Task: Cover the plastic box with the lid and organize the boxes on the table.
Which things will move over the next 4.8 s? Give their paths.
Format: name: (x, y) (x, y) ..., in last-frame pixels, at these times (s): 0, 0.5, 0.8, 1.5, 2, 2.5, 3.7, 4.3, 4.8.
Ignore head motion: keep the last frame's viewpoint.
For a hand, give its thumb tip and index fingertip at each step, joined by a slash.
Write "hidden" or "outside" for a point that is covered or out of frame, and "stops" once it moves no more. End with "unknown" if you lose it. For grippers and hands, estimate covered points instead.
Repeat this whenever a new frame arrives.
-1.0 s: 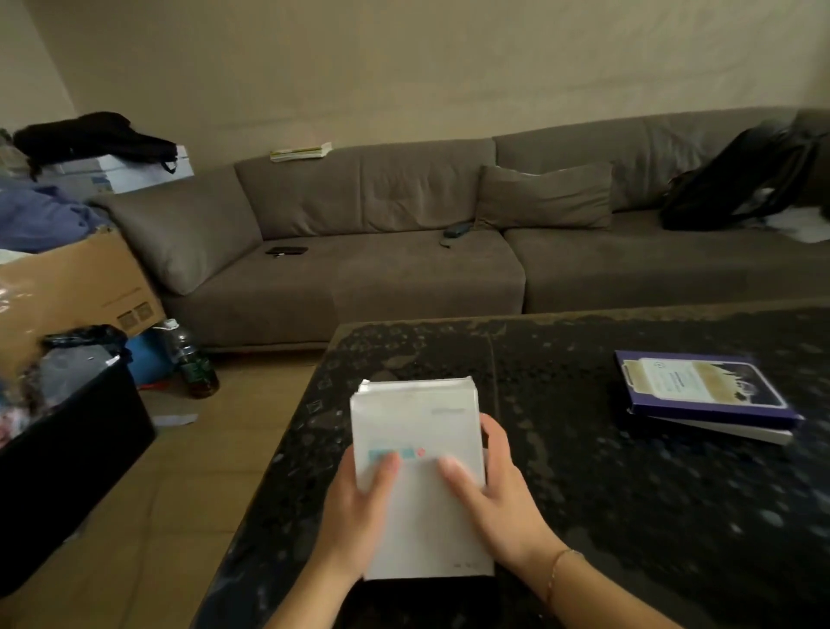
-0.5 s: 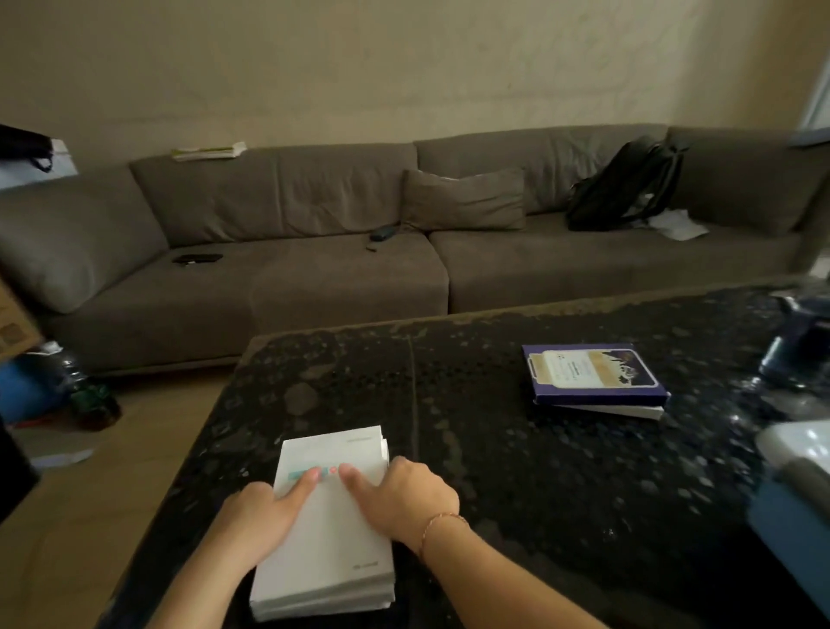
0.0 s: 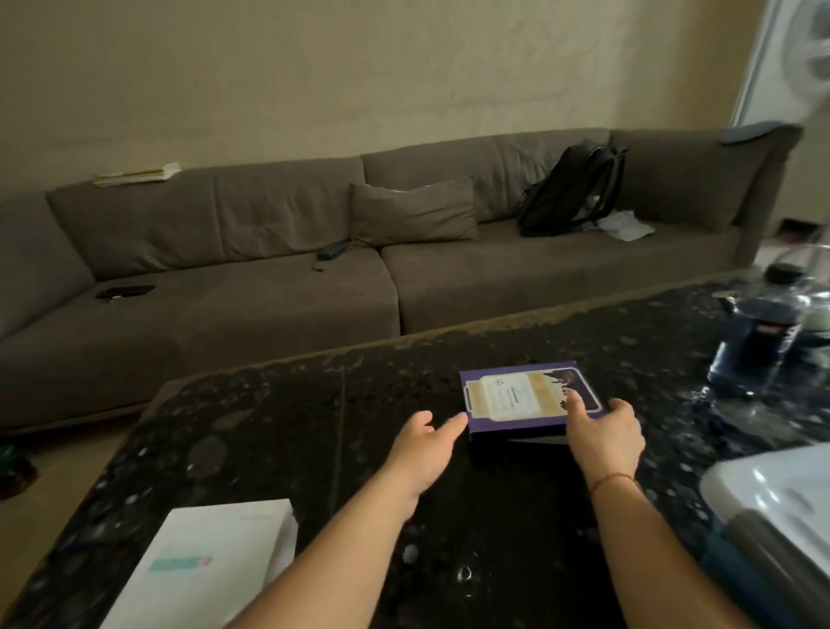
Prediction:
stack of white boxes: (205, 573) (205, 573) (205, 573) (205, 573) (234, 570) (215, 536) (434, 577) (304, 586) (278, 590)
purple flat box: (528, 397) (504, 400) (404, 449) (374, 587) (374, 590) (374, 590) hidden hidden hidden
single white box with teal label: (534, 440) (509, 452) (349, 519) outside outside outside (400, 514) (281, 502) (255, 501)
left hand: (464, 408)/(429, 408) (471, 426)/(424, 388) (319, 430)/(281, 395) (116, 540)/(115, 501) outside/(129, 570) outside/(118, 619) (359, 498)/(387, 509) (196, 524)/(276, 505) (152, 542)/(240, 513)
right hand: (570, 392)/(613, 403) (542, 424)/(579, 420) (418, 511)/(508, 428) (385, 604)/(456, 548) (161, 621)/(227, 555) outside/(229, 566) (409, 473)/(415, 505) (327, 476)/(310, 497) (290, 478)/(283, 503)

